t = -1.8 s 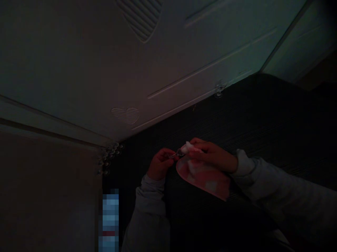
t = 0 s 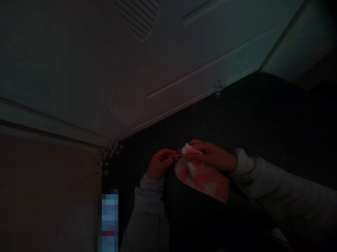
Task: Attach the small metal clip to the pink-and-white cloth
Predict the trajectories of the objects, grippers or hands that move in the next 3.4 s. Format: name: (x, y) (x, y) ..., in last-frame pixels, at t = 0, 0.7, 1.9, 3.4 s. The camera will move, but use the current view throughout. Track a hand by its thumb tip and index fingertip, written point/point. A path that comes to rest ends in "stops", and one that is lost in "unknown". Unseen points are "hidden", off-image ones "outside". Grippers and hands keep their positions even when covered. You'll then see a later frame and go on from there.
left hand: (174, 160)/(174, 153) (175, 160)/(175, 152) (175, 160)/(173, 147) (175, 158)/(174, 149)

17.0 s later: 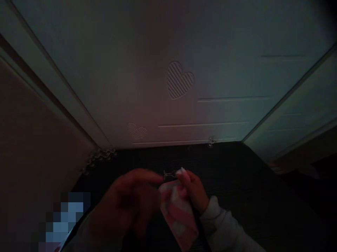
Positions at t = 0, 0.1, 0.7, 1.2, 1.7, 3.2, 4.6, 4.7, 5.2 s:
right hand: (180, 175)/(180, 181) (180, 175)/(180, 181) (179, 175)/(177, 177) (178, 179)/(174, 179) (177, 179)/(174, 177) (175, 184)/(175, 190) (175, 184)/(172, 183) (174, 184)/(172, 183) (176, 180)/(173, 180)

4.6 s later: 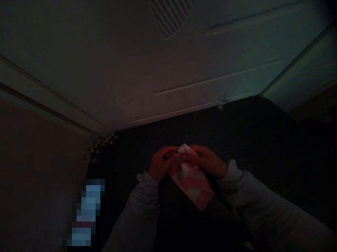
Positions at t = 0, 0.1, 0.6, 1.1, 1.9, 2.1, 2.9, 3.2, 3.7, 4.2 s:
small metal clip: (172, 153) (172, 153) (175, 150) stops
left hand: (177, 155)/(178, 149) (177, 155)/(178, 151) (178, 158)/(175, 146) (173, 157)/(171, 144) (172, 152)/(170, 146) (172, 152)/(171, 143) (171, 151)/(172, 146) stops
right hand: (184, 157)/(181, 156) (184, 157)/(181, 156) (186, 153)/(182, 153) (188, 148)/(184, 148) (187, 151)/(182, 151) (187, 151)/(183, 152) stops

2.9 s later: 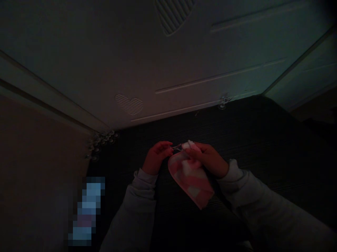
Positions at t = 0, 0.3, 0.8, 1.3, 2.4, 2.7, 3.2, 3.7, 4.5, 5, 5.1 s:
pink-and-white cloth: (191, 176) (191, 176) (192, 176) (191, 176) (191, 173) (191, 171) (190, 177) (190, 178) (196, 187) stops
left hand: (171, 149)/(172, 145) (171, 148)/(172, 145) (170, 149)/(172, 145) (170, 148)/(172, 145) (172, 151)/(171, 148) (175, 154)/(174, 153) stops
right hand: (187, 151)/(182, 151) (187, 150)/(184, 153) (186, 151)/(183, 154) (186, 150)/(183, 152) (193, 143)/(192, 152) (194, 142)/(189, 150) (186, 153)/(181, 145) (183, 158)/(178, 151) stops

